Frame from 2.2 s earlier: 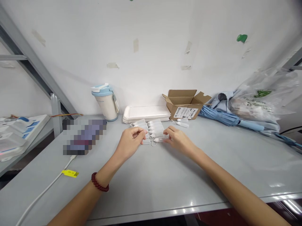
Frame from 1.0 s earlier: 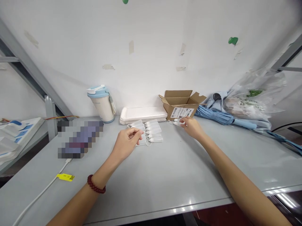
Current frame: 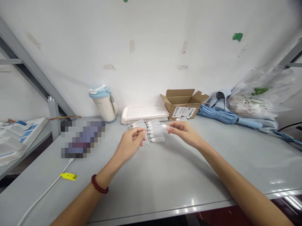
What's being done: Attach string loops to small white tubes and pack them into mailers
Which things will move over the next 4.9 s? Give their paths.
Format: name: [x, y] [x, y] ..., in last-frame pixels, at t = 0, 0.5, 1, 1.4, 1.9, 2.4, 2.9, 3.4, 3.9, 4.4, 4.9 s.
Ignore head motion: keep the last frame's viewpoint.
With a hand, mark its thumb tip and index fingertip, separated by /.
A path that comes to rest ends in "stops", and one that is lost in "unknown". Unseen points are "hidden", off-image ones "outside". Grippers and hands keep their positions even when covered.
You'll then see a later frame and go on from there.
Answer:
small white tube: [168, 127] [159, 136] [158, 137] [154, 137] [155, 136] [159, 131] [157, 135] stops
left hand: [147, 132]/[147, 133] [149, 132]/[150, 137] [149, 133]/[151, 139] [149, 133]/[150, 140] [147, 131]/[148, 135] [141, 128]/[142, 131] [137, 126]/[139, 127] stops
right hand: [168, 128]/[165, 131] [162, 136]/[159, 140] [160, 137]/[157, 140] [157, 138]/[154, 143] [158, 137]/[154, 140] [162, 134]/[159, 130] [158, 138]/[155, 136] [159, 138]/[156, 135] [164, 132]/[166, 134] [165, 135]/[166, 134] [164, 138]/[166, 134]

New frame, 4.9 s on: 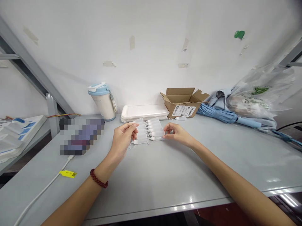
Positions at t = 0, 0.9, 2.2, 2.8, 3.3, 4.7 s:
small white tube: [181, 118] [181, 118] [165, 126] [157, 131] stops
left hand: [138, 124]/[139, 126] [138, 125]/[140, 127] [143, 127]/[145, 127] [145, 129]/[147, 128] [149, 131]/[151, 132] [148, 132]/[150, 134]
right hand: [163, 136]/[166, 132] [162, 137]/[165, 137] [165, 127]/[164, 126] [161, 131]/[156, 133] [160, 132]/[155, 135] [160, 135]/[155, 132]

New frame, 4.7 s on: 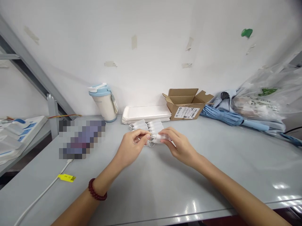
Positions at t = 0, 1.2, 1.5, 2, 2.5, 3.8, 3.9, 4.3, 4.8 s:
small white tube: [158, 136] [166, 126] [160, 126] [160, 126] [160, 127] hidden hidden hidden hidden
white bubble mailer: [146, 113] [146, 113] [146, 113] [146, 113] [146, 112] [177, 133] [185, 130] [197, 124] [201, 126]
left hand: [150, 135]/[153, 137] [139, 127]/[141, 127] [138, 127]/[140, 126] [138, 126]/[139, 125] [136, 126]/[138, 125] [155, 136]/[158, 137] [149, 131]/[152, 135] [150, 130]/[153, 127] [153, 123]/[152, 126]
right hand: [163, 139]/[158, 135] [167, 128]/[169, 124] [163, 128]/[162, 126] [165, 128]/[163, 125] [166, 115]/[164, 115] [166, 146]/[162, 119] [172, 139]/[168, 116] [184, 126]/[182, 113] [186, 126]/[182, 114]

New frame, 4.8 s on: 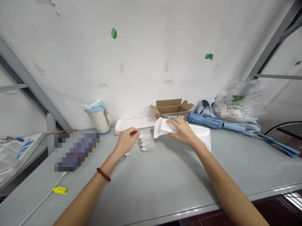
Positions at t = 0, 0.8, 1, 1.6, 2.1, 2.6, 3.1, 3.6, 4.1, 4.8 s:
white bubble mailer: [183, 132] [174, 138] [172, 139] [168, 139] [167, 137] [167, 138] [167, 141] [164, 143] [169, 135] [166, 141]
small white tube: hidden hidden hidden hidden [129, 135] [129, 135] [131, 136] [139, 138] hidden hidden
left hand: [140, 133]/[141, 136] [136, 133]/[138, 133] [137, 134]/[139, 133] [137, 136]/[142, 136] [126, 138]/[126, 138] [124, 156]/[124, 158] [123, 133]/[123, 138] [138, 140]/[139, 144] [123, 143]/[125, 145] [127, 142]/[127, 145]
right hand: [171, 133]/[167, 123] [164, 138]/[158, 129] [162, 140]/[156, 129] [159, 142]/[153, 131] [159, 138]/[155, 128] [159, 138]/[155, 129] [157, 141]/[152, 131] [155, 144]/[149, 135] [160, 136]/[156, 126] [157, 144]/[150, 135]

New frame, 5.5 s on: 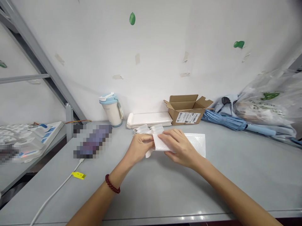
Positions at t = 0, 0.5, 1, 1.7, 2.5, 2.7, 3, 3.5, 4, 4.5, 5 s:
white bubble mailer: [177, 143] [178, 133] [180, 132] hidden [217, 153] [215, 150] [192, 131] stops
white bubble mailer: [149, 119] [149, 119] [149, 119] [149, 119] [149, 119] [149, 119] [149, 119] [146, 118] [147, 121] [178, 140] [181, 132]
left hand: [158, 140]/[162, 144] [157, 136]/[158, 134] [151, 129]/[153, 124] [160, 142]/[168, 135] [179, 170]/[182, 168] [179, 172]/[183, 174] [180, 174]/[184, 172] unknown
right hand: [167, 147]/[159, 137] [175, 137]/[164, 124] [175, 135]/[167, 133] [174, 136]/[170, 143] [176, 138]/[177, 139] [177, 135]/[177, 136] [170, 124]/[171, 125] [168, 117]/[166, 121] [174, 132]/[168, 129] [165, 151]/[161, 127] [173, 134]/[168, 125]

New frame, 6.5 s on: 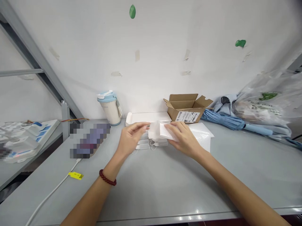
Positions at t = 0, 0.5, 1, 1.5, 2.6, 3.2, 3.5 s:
white bubble mailer: [180, 135] [182, 135] [181, 136] [181, 135] [183, 135] [172, 138] [164, 136]
small white tube: hidden [140, 126] [151, 131] [157, 132] hidden hidden hidden
left hand: [145, 128]/[148, 126] [135, 127]/[136, 129] [145, 128]/[146, 129] [150, 132]/[154, 131] [140, 127]/[140, 130] [155, 136]/[153, 133] [155, 138]/[153, 135]
right hand: [170, 138]/[165, 127] [172, 135]/[168, 125] [171, 137]/[165, 127] [170, 137]/[164, 126] [172, 136]/[166, 126] [166, 141]/[158, 133] [168, 138]/[160, 126]

